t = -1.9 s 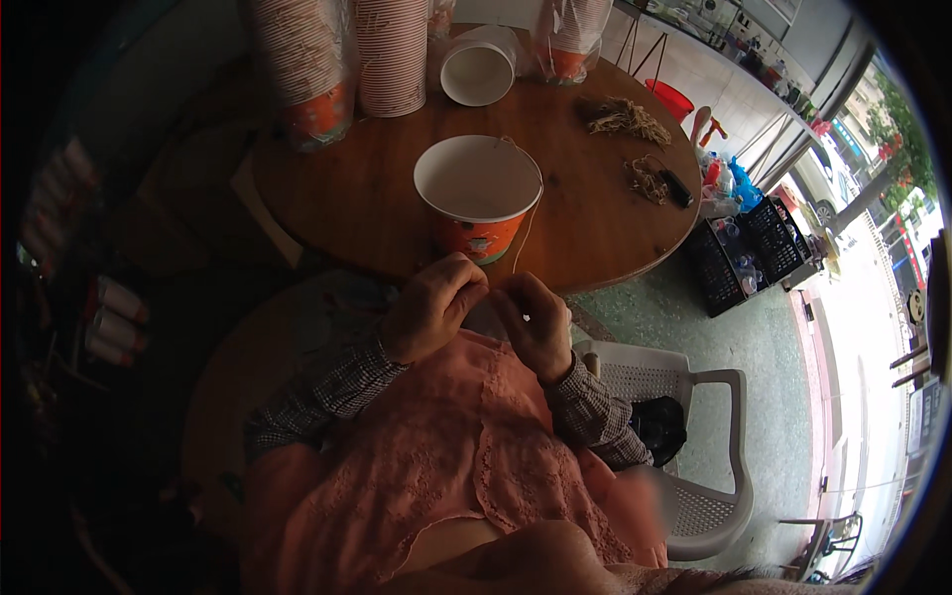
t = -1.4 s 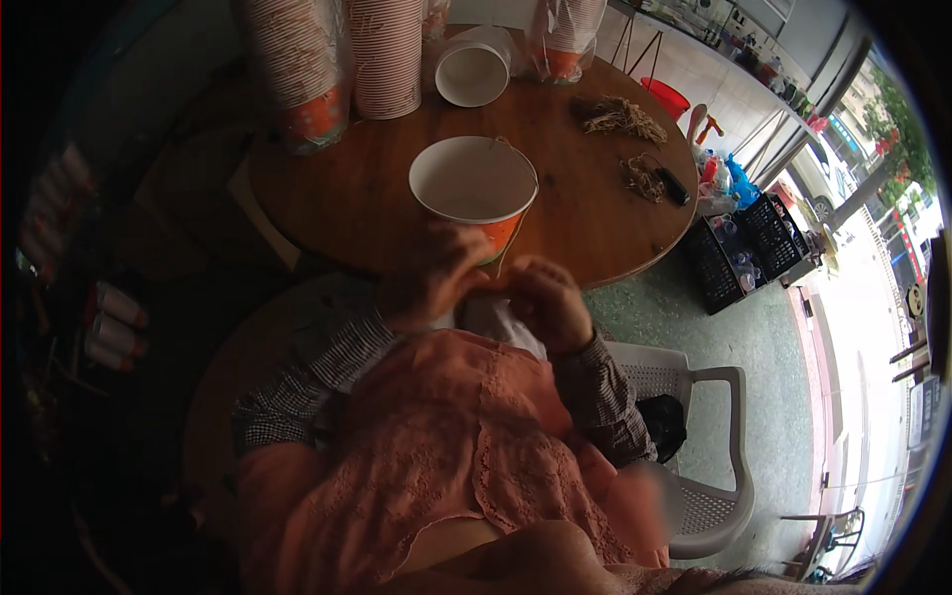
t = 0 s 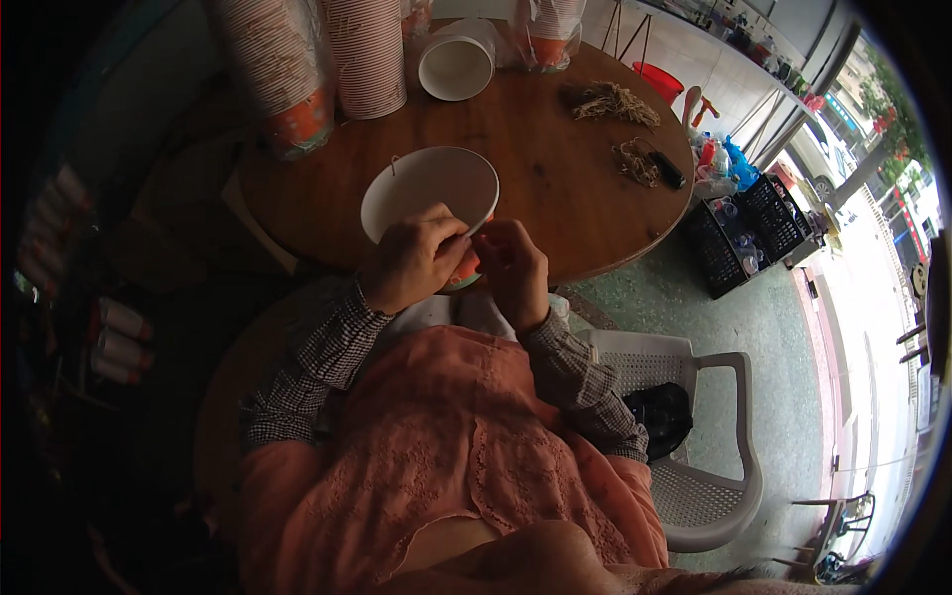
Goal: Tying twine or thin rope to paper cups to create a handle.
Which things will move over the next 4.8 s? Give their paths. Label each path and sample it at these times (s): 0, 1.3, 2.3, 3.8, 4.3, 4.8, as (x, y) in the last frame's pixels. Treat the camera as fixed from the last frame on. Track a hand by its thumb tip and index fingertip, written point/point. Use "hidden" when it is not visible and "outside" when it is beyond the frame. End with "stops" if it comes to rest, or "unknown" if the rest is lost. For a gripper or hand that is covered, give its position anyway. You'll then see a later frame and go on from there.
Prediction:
orange paper cup: (431, 208) (433, 203) (438, 201) (450, 213) (460, 220) (464, 216)
piece of twine: (483, 223) (486, 164) (486, 181) (458, 193) (470, 174) (471, 191)
left hand: (465, 242)/(466, 230) (447, 201)/(445, 173) (458, 215)/(457, 210) (446, 192)/(454, 197) (455, 203)/(465, 207) (452, 198)/(458, 193)
right hand: (482, 244)/(486, 239) (460, 199)/(462, 190) (511, 178)/(506, 169) (488, 194)/(483, 181) (476, 192)/(466, 183) (475, 206)/(473, 201)

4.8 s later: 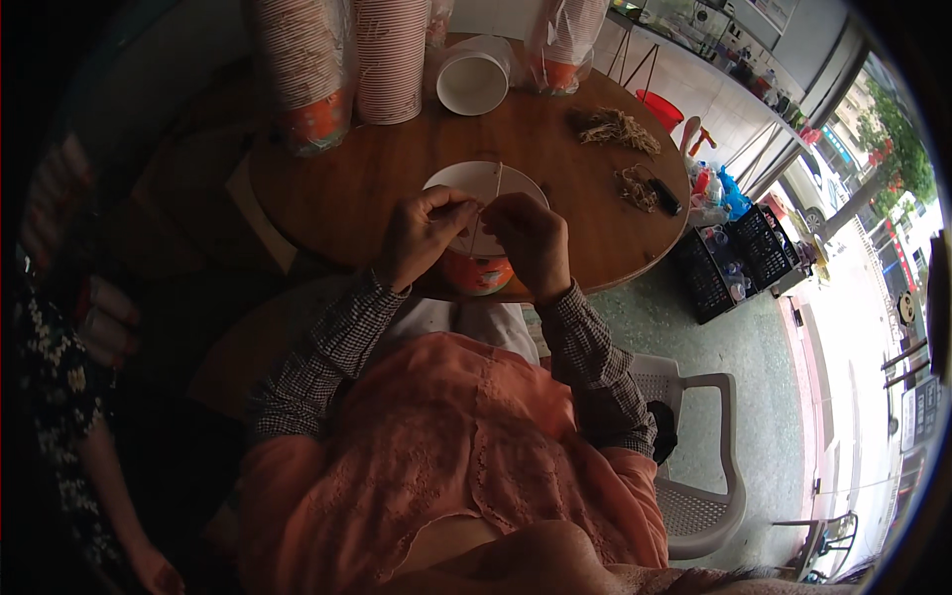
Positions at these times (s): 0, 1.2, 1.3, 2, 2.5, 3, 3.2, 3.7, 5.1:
orange paper cup: (483, 223) (479, 223) (478, 222) (491, 226) (486, 222) (496, 228) (500, 221) (486, 197) outside
piece of twine: (491, 201) (487, 203) (485, 203) (495, 225) (508, 190) (519, 182) (516, 231) (497, 221) hidden
left hand: (474, 205)/(478, 201) (470, 200)/(483, 201) (470, 200)/(483, 201) (478, 236)/(477, 234) (497, 234)/(499, 222) (480, 261)/(472, 258) (477, 245)/(474, 241) (469, 217)/(473, 209) outside
right hand: (494, 215)/(492, 210) (494, 217)/(494, 210) (493, 217)/(494, 210) (511, 209)/(510, 208) (509, 218)/(507, 213) (573, 157)/(575, 154) (589, 179)/(590, 180) (508, 304)/(498, 280) (528, 276)/(524, 261)

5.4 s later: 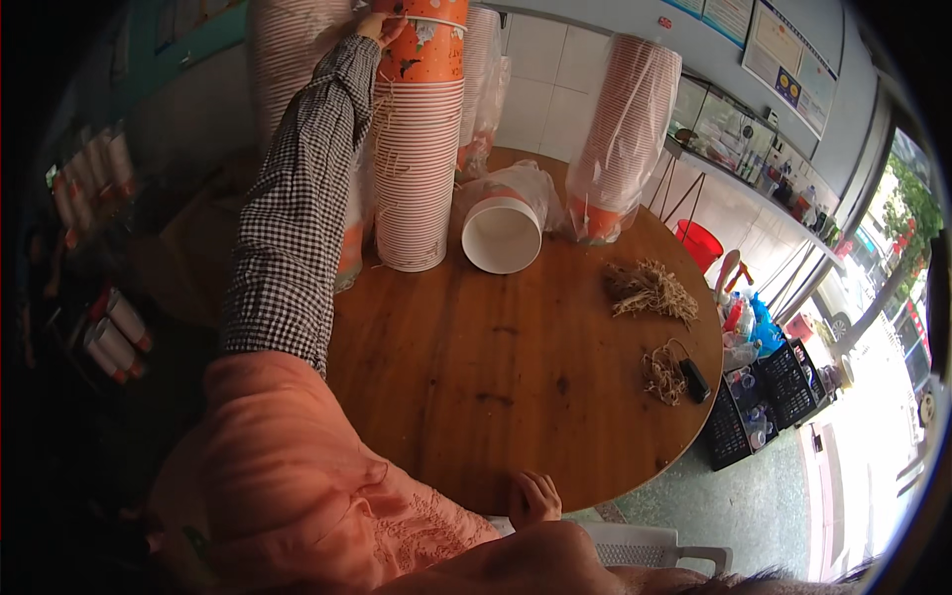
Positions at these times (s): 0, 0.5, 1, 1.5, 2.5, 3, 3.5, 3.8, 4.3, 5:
orange paper cup: (422, 12) (418, 33) (417, 38) (418, 44) hidden hidden hidden hidden hidden hidden
orange paper cup: (501, 237) (501, 237) (501, 237) (501, 237) (499, 235) (469, 299) (424, 373) (451, 374) (491, 405) (491, 405)
small tangle of twine: (663, 375) (663, 375) (663, 375) (663, 375) (663, 375) (663, 375) (673, 378) (608, 360) stops
left hand: (389, 9)/(395, 11) (374, 62)/(378, 69) (417, 2)/outside (464, 89)/(462, 65) (464, 249)/(455, 246) (424, 254)/(442, 259) (421, 285)/(427, 286) (416, 336)/(420, 334) (493, 327)/(497, 330) (501, 330)/(514, 338)
right hand: (521, 487)/(519, 474) (521, 484)/(519, 474) (523, 485)/(520, 474) (525, 479)/(523, 472) (529, 254)/(536, 250) (562, 277)/(557, 274) (653, 352)/(654, 350) (567, 316)/(565, 315) (549, 329)/(549, 326) (543, 322)/(544, 321)

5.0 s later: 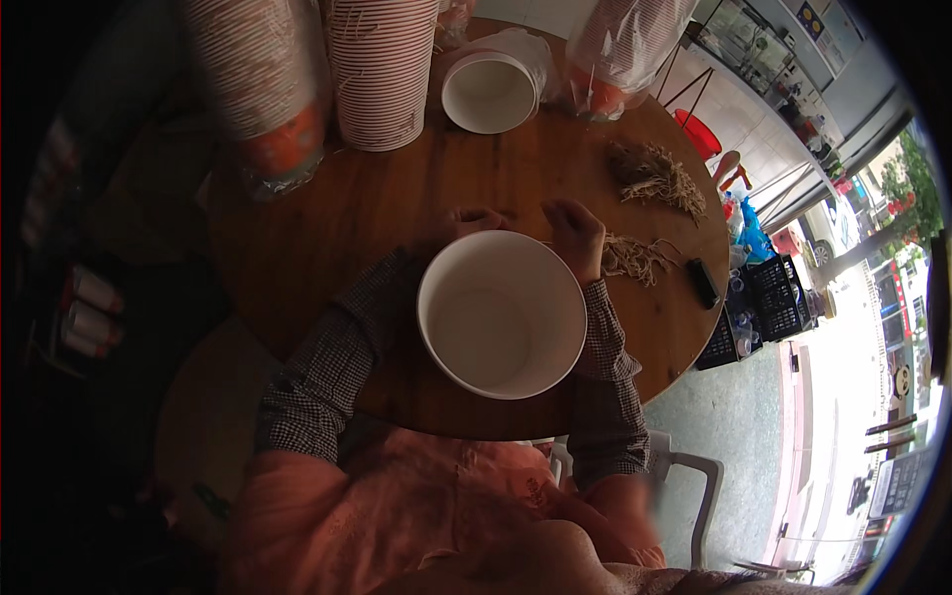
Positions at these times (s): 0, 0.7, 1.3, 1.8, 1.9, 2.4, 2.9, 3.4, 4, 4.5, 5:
orange paper cup: (501, 314) (501, 314) (501, 314) (501, 314) (501, 314) (501, 314) (501, 314) (501, 314) (501, 314) (454, 357) (426, 383)
piece of twine: hidden hidden hidden hidden hidden hidden hidden hidden (605, 286) (589, 411) (551, 466)
small tangle of twine: (637, 259) (637, 259) (637, 259) (637, 259) (637, 259) (637, 259) (637, 259) (637, 259) (647, 283) (660, 399) (640, 456)
left hand: (498, 216)/(512, 225) (501, 227)/(512, 224) (505, 228)/(501, 227) (484, 195)/(485, 216) (492, 199)/(489, 222) (493, 209)/(493, 228) (493, 218)/(491, 224) (498, 226)/(494, 227) (472, 347)/(476, 324) (434, 416)/(440, 399) (367, 446)/(373, 423)
right hand: (548, 206)/(548, 205) (530, 214)/(529, 208) (500, 229)/(499, 216) (524, 217)/(520, 213) (517, 221)/(514, 216) (505, 232)/(503, 227) (501, 232)/(506, 226) (510, 229)/(512, 227) (616, 297)/(608, 298) (517, 439)/(520, 435) (461, 484)/(461, 482)

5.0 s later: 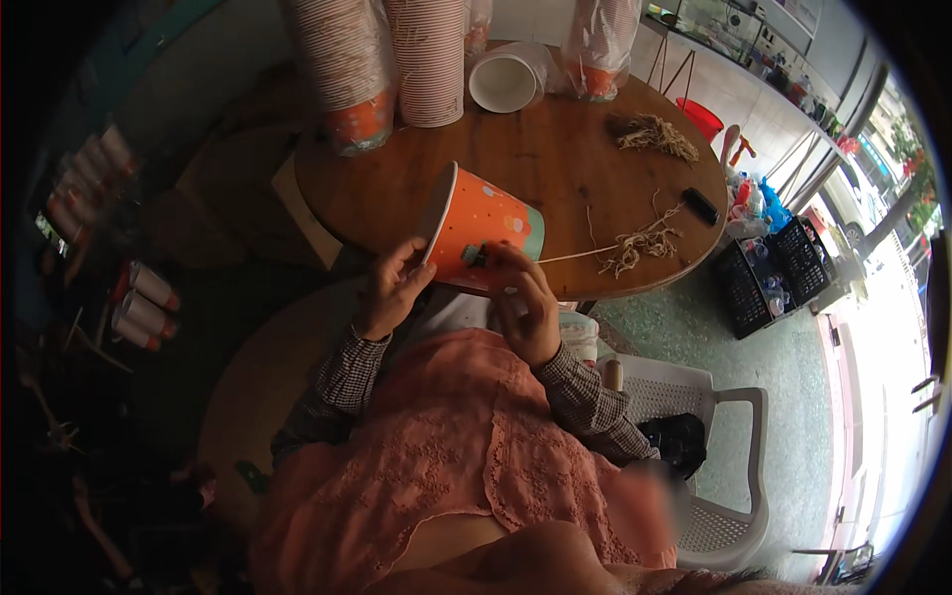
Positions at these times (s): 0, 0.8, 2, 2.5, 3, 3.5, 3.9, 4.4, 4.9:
orange paper cup: (479, 228) (462, 213) (443, 218) (446, 216) (446, 215) (446, 215) (446, 215) (445, 213) (441, 210)
piece of twine: (574, 256) (562, 267) (551, 265) (550, 256) (549, 251) (549, 245) (550, 250) (562, 263) (554, 270)
left hand: (433, 263)/(439, 245) (395, 230)/(407, 226) (456, 242)/(459, 236) (456, 238)/(460, 234) (457, 239)/(460, 235) (455, 239)/(461, 234) (456, 240)/(461, 234) (461, 235)/(466, 231) (462, 227)/(464, 220)
right hand: (506, 284)/(506, 278) (497, 290)/(497, 283) (480, 301)/(479, 292) (483, 297)/(478, 284) (480, 291)/(473, 275) (480, 280)/(472, 265) (481, 288)/(479, 277) (487, 260)/(488, 259) (476, 280)/(477, 274)

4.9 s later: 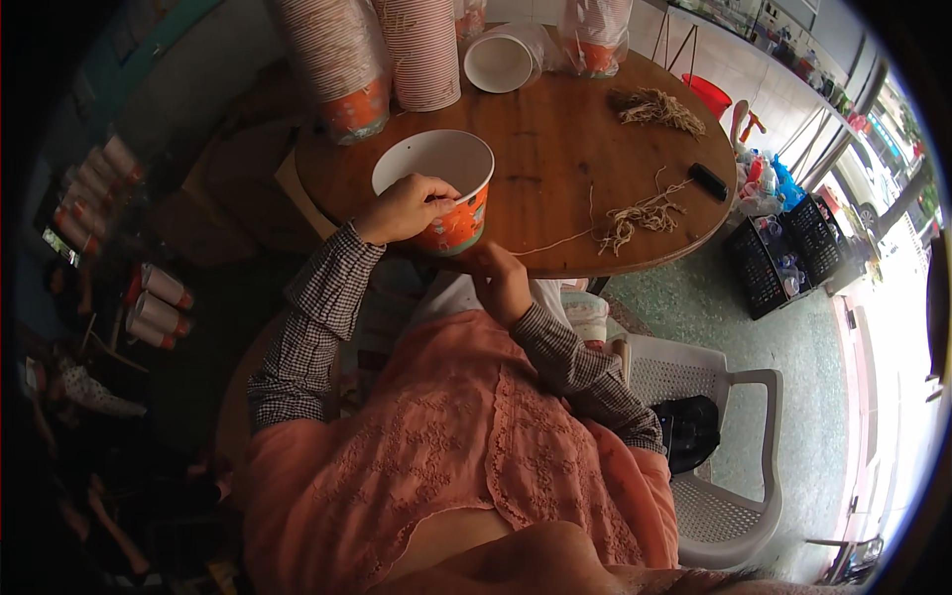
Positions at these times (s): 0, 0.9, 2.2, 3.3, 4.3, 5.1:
piece of twine: (553, 245) (557, 241) (557, 232) (541, 186) (522, 187) (497, 212)
left hand: (456, 204)/(459, 197) (461, 200)/(466, 190) (458, 200)/(457, 198) (445, 191)/(439, 189) (453, 160)/(451, 158) (477, 171)/(478, 161)
right hand: (474, 258)/(475, 252) (479, 212)/(480, 217) (473, 209)/(473, 213) (631, 186)/(633, 182) (513, 191)/(515, 186) (491, 160)/(489, 155)

